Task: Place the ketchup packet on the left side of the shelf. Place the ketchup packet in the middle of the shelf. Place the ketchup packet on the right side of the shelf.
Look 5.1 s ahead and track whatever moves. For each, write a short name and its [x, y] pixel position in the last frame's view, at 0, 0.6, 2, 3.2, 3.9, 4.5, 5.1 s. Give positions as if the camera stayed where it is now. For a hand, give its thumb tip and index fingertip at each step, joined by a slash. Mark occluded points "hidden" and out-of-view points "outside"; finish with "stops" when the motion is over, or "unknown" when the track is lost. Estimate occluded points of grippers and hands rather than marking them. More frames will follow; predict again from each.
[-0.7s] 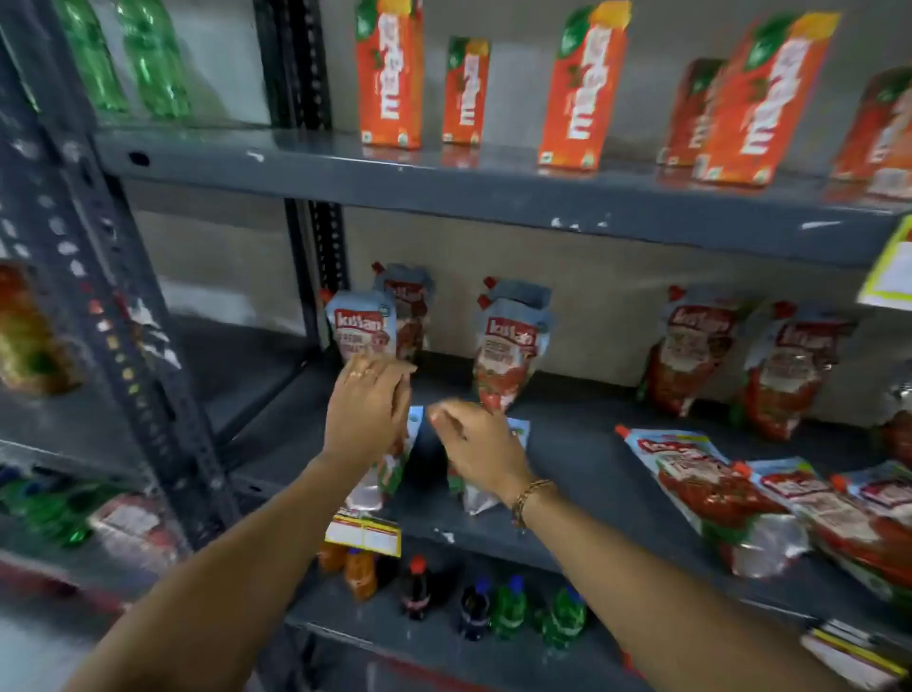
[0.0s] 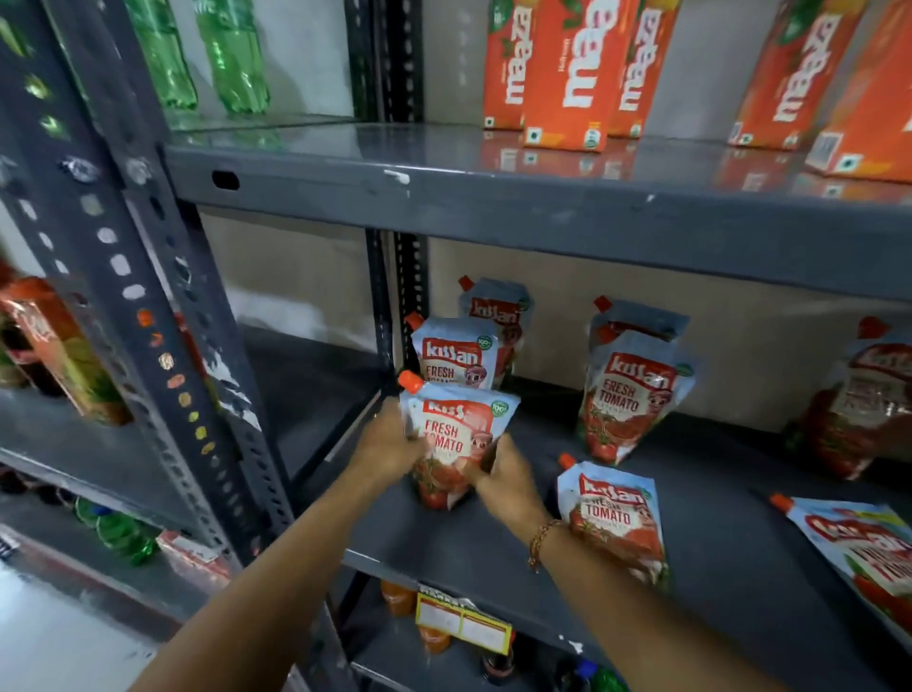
small Kissan ketchup pouch: [616, 519] [603, 535] [591, 462] stops
large Kissan ketchup pouch: [865, 559] [865, 559] [884, 584] outside stops
left hand: [434, 437]/[422, 414] [586, 536]/[587, 533] [892, 594]/[889, 582] outside outside outside outside
right hand: [461, 458]/[469, 438] [621, 503]/[636, 501] outside outside outside outside outside

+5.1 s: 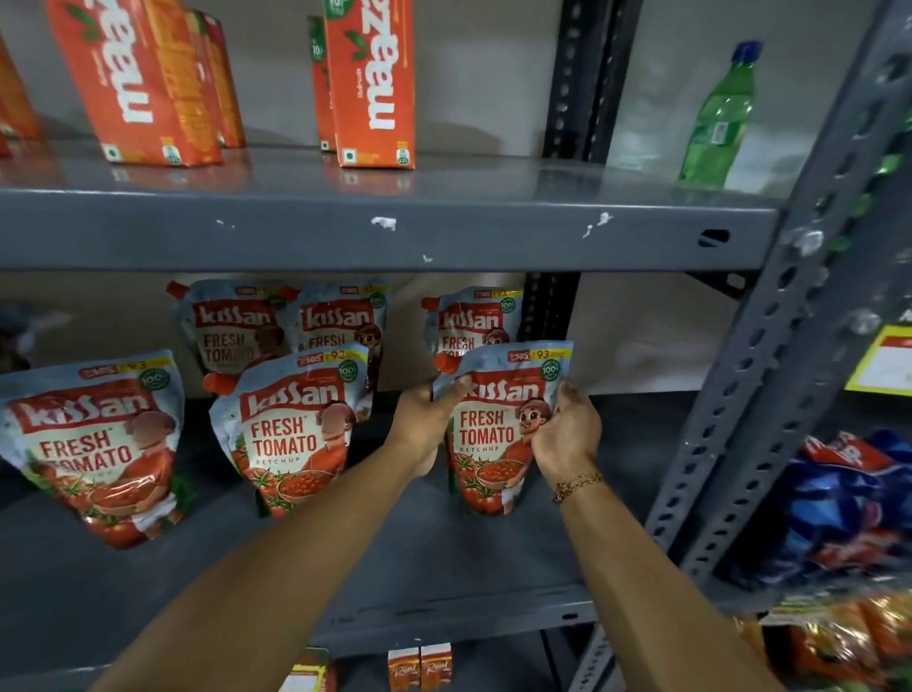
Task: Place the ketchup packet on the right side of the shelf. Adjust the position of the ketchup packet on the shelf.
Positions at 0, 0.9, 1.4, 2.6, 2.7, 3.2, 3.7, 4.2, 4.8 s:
large Kissan ketchup pouch: [97, 449] [97, 449] [97, 449] [174, 442] [184, 442] [184, 435] [201, 453] stops
large Kissan ketchup pouch: [291, 432] [302, 433] [343, 432] [361, 436] [361, 436] [361, 436] [361, 436] [361, 436] hidden
left hand: [471, 378]/[474, 385] [243, 383]/[250, 399] [282, 383]/[289, 396] [125, 398]/[116, 409] [133, 394]/[126, 404] outside/[21, 453] outside outside outside
right hand: [555, 382]/[546, 380] [365, 374]/[346, 372] [410, 375]/[392, 367] [234, 381]/[209, 368] [239, 379]/[219, 363] [188, 462]/[165, 476] outside outside outside

